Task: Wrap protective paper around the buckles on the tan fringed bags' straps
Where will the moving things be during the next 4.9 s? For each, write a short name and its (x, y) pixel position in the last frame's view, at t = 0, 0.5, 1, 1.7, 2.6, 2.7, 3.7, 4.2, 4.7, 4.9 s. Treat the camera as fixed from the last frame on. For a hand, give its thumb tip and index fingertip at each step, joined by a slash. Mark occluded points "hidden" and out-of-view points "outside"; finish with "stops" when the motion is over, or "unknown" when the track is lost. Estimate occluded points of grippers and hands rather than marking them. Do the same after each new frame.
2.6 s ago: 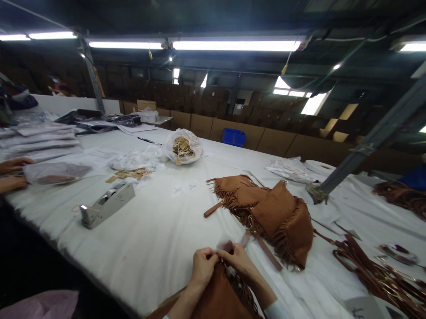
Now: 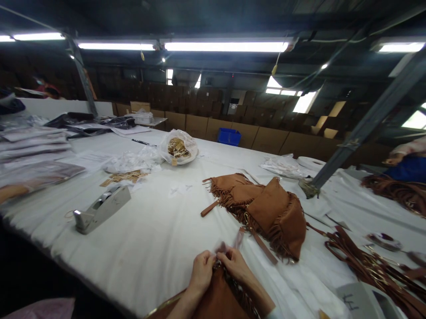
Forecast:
tan fringed bag: (218, 300) (217, 302) (219, 305) (221, 306) (233, 316) (234, 316) outside (221, 311) (221, 309) (222, 307)
white protective paper: (220, 251) (223, 252) (227, 252) (227, 254) (223, 260) (223, 260) (223, 255) (223, 250) (226, 252) (226, 252)
left hand: (215, 254)/(211, 264) (219, 260)/(222, 260) (220, 261)/(225, 264) (223, 262)/(215, 270) unknown
right hand: (217, 253)/(217, 257) (222, 251)/(219, 253) (221, 250)/(223, 257) (235, 245)/(235, 260) outside outside (242, 278)/(240, 288) (221, 258)/(227, 271) stops

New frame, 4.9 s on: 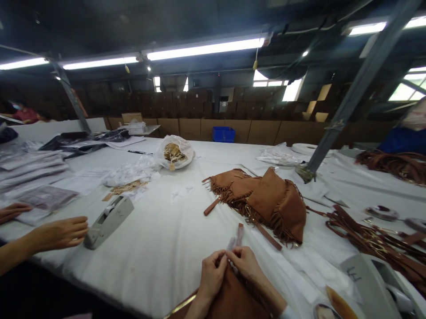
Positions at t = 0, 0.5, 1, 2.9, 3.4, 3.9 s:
tan fringed bag: (233, 298) (232, 299) (232, 299) (223, 310) (234, 297) (207, 262)
white protective paper: (231, 245) (231, 248) (227, 246) (241, 236) (254, 252) hidden
left hand: (227, 255)/(231, 254) (228, 258)/(230, 258) (226, 255)/(229, 256) (208, 296)/(211, 279) (209, 298)/(212, 286) (188, 255)/(192, 248)
right hand: (227, 251)/(234, 263) (229, 255)/(231, 260) (226, 254)/(224, 250) (243, 223)/(239, 224) (239, 247)/(239, 240) (270, 253)/(267, 251)

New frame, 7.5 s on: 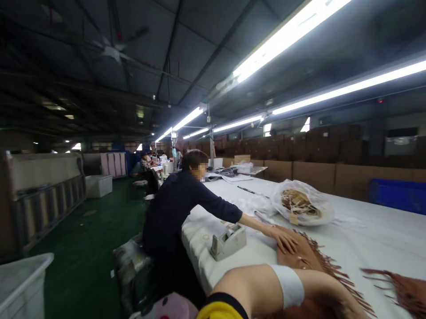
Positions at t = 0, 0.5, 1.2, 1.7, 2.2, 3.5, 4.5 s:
tan fringed bag: (407, 296) outside outside outside outside outside outside

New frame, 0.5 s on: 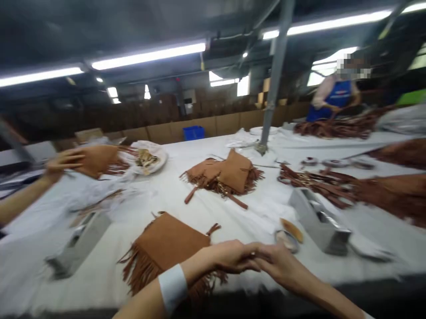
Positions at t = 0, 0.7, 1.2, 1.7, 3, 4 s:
tan fringed bag: (170, 248) (173, 234) (171, 235) (167, 237) (169, 247) (170, 247)
white protective paper: hidden hidden hidden (258, 220) (237, 218) (229, 218)
left hand: (262, 274)/(269, 253) (222, 212)/(221, 216) (216, 217)/(216, 221) (215, 214)/(217, 219) (218, 220)/(223, 223) (219, 224)/(223, 230)
right hand: (256, 265)/(259, 274) (293, 256)/(285, 253) (277, 230)/(283, 241) (264, 224)/(267, 229) (232, 214)/(236, 217) (224, 217)/(225, 221)

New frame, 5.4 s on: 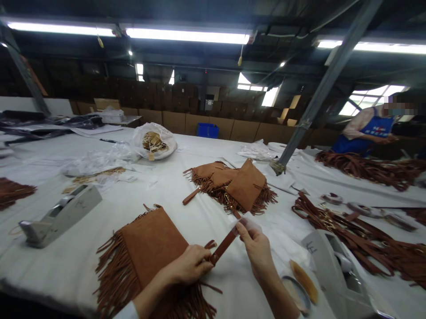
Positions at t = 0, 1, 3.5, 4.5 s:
tan fringed bag: hidden (154, 244) (166, 235) (165, 240)
white protective paper: (246, 223) (232, 223) (227, 244) (221, 248)
right hand: (237, 222)/(236, 232) (219, 237)/(216, 249) (207, 249)/(205, 262) (378, 302)/(373, 312)

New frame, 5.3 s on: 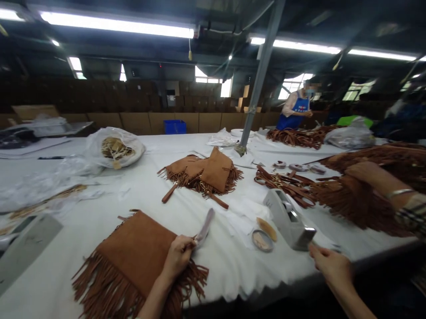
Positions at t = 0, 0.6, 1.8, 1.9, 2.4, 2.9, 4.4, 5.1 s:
tan fringed bag: (136, 255) (136, 256) (137, 248) (137, 248) (137, 249) (138, 249) (150, 241) (155, 232)
white protective paper: (204, 229) (203, 226) (196, 214) (192, 212) (185, 216) (189, 213) hidden hidden
left hand: (191, 245)/(195, 247) (187, 245)/(192, 249) (191, 235)/(189, 245) (189, 233)/(187, 243) (186, 236)/(190, 243) (193, 241)/(194, 239) (201, 219)/(198, 224) unknown

